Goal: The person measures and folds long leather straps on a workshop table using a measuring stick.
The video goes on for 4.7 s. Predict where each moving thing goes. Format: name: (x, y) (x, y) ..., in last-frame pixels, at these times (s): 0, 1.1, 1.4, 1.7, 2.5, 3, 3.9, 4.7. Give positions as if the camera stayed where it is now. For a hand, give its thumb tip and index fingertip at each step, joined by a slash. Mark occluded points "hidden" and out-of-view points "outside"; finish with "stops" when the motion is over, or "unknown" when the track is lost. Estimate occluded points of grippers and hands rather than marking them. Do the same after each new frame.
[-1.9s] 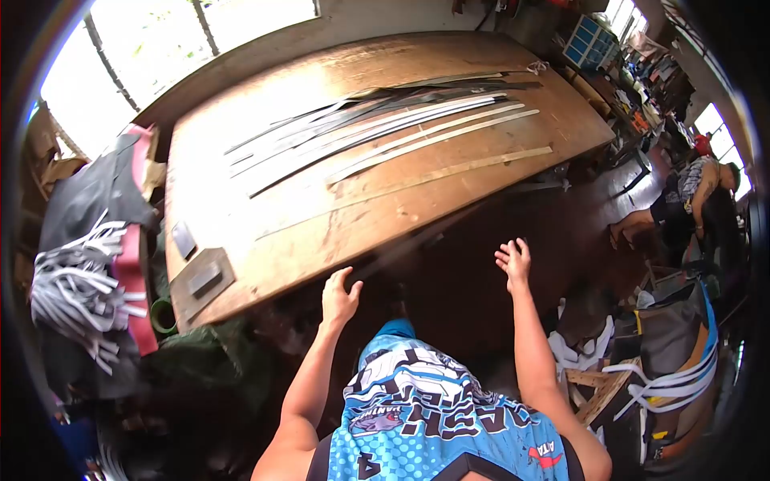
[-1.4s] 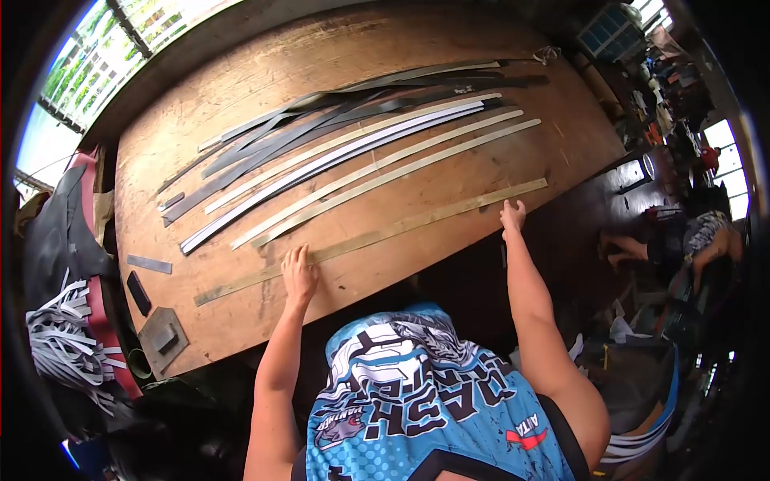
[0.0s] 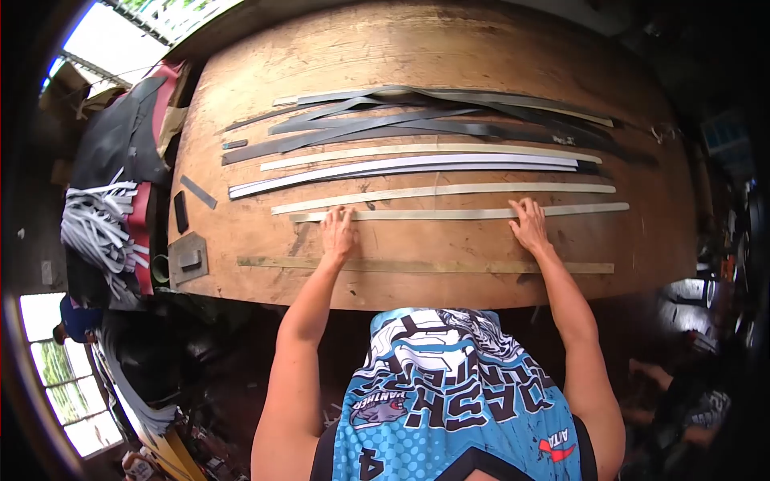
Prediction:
long white leather strap with cream backing: (461, 214) (562, 198) (645, 60) (401, 208) (405, 289) (368, 285) (322, 286) (313, 280)
left hand: (354, 231)/(353, 209) (575, 208)/(570, 213) unknown
right hand: (512, 221)/(513, 202) (480, 209)/(478, 202) (490, 247)/(488, 243) (534, 290)/(536, 286) (567, 285)/(573, 286) (498, 288)/(506, 277) (244, 277)/(243, 270) (252, 265)/(250, 258)

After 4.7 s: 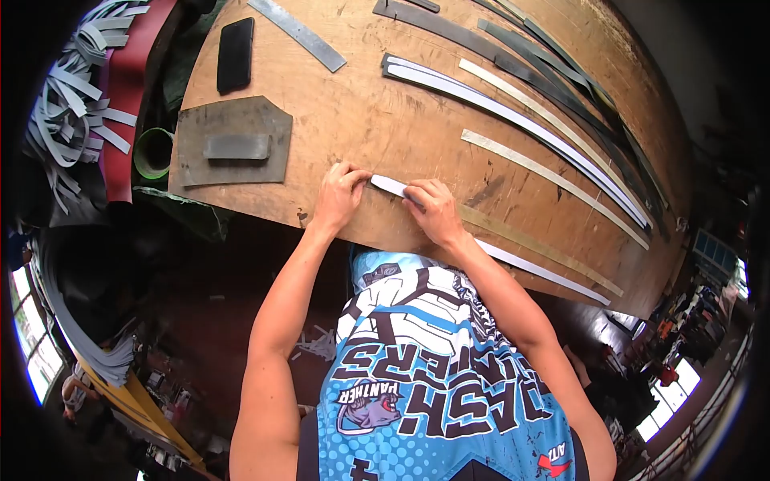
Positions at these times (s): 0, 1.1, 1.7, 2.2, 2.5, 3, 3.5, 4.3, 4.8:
left hand: (364, 182)/(367, 176) (366, 183)/(371, 175) (369, 184)/(376, 167) (374, 185)/(376, 178) (375, 188)/(375, 180) (373, 190)/(376, 180) (374, 190)/(376, 181) (382, 190)/(385, 185) (387, 189)/(388, 181)

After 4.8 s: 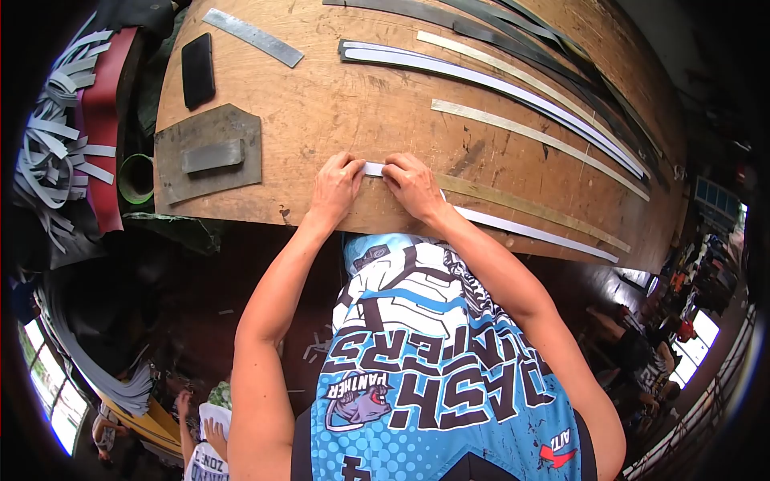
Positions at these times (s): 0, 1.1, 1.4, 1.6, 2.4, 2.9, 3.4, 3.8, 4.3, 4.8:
right hand: (388, 179)/(385, 172) (446, 190)/(449, 184) stops

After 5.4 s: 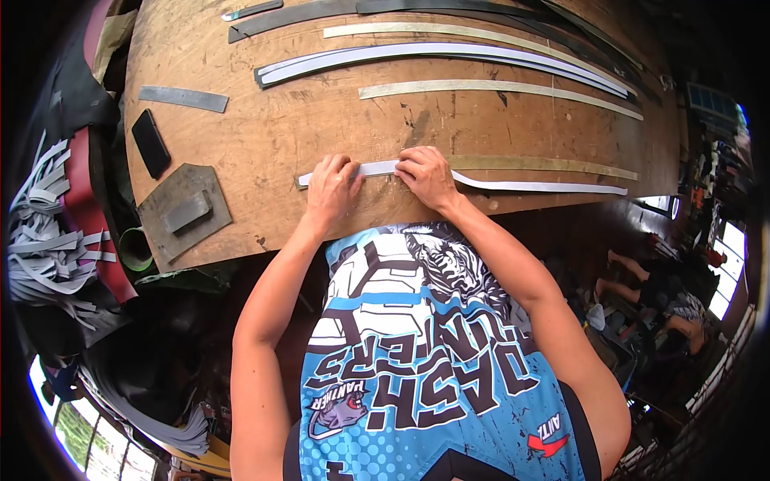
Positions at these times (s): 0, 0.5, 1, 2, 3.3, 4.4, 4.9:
long white leather strap with cream backing: (470, 183) (473, 184) (475, 184) (478, 168) (477, 166) (488, 171) (491, 168)
left hand: (359, 179)/(354, 168) (339, 201)/(323, 174) (387, 176)/(387, 164) (382, 183)/(394, 163) (382, 180)/(393, 162) (440, 195)/(433, 163) (445, 176)/(443, 160)
right hand: (399, 173)/(401, 168) (399, 173)/(402, 168) (407, 176)/(406, 166) (446, 175)/(447, 168) (445, 175)/(444, 167) (477, 178)/(478, 169) (495, 176)/(495, 169)

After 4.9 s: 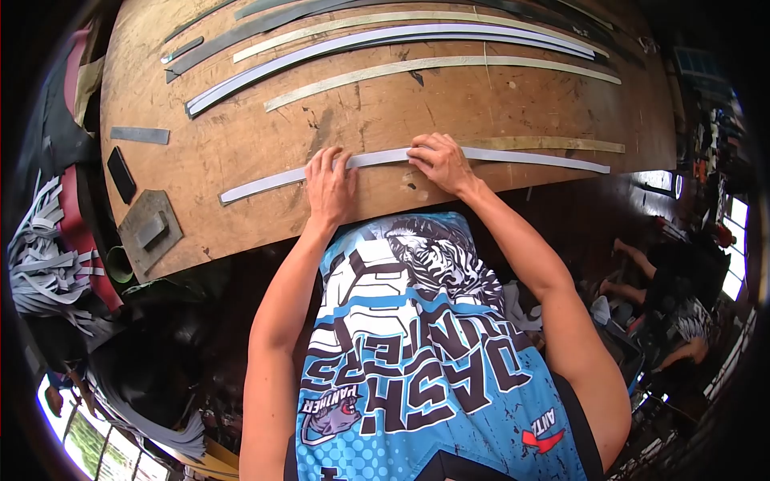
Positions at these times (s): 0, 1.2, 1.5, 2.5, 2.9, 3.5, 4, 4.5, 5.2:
long white leather strap with cream backing: (407, 154) (409, 153) (408, 154) (423, 151) stops
right hand: (414, 163)/(413, 155) (413, 161)/(413, 154) (413, 162)/(413, 155) (423, 163)/(424, 153) (439, 159)/(440, 151) stops

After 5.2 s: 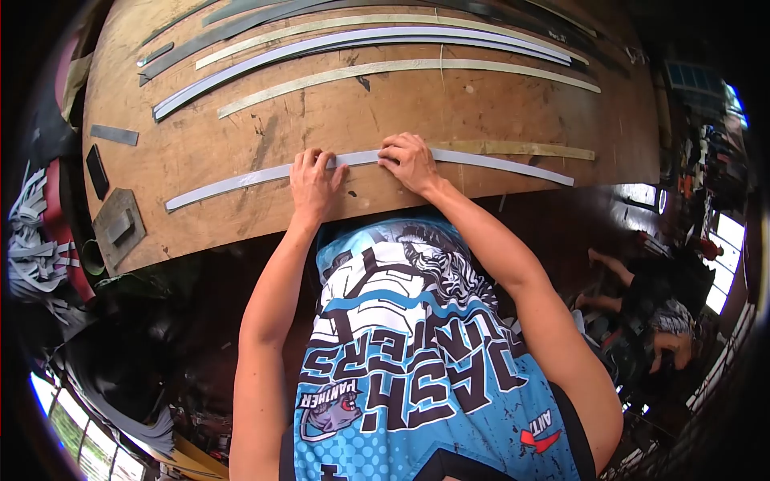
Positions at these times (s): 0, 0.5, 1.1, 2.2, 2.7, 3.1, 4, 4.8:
long white leather strap with cream backing: (365, 156) (380, 156) (389, 153) (391, 152) (391, 152) (391, 152) (399, 150) (401, 150)
left hand: (342, 166)/(331, 156) (383, 184)/(364, 151) (375, 165)/(366, 147) (380, 160)/(382, 149) (381, 161)/(382, 149) (380, 162)/(381, 149) (421, 179)/(409, 146) (421, 176)/(408, 145)
right hand: (381, 163)/(383, 157) (381, 162)/(383, 157) (436, 159)/(437, 152) (433, 157)/(434, 151) (434, 158)/(436, 152) (433, 158)/(435, 152) (452, 159)/(456, 142) (462, 155)/(463, 148)

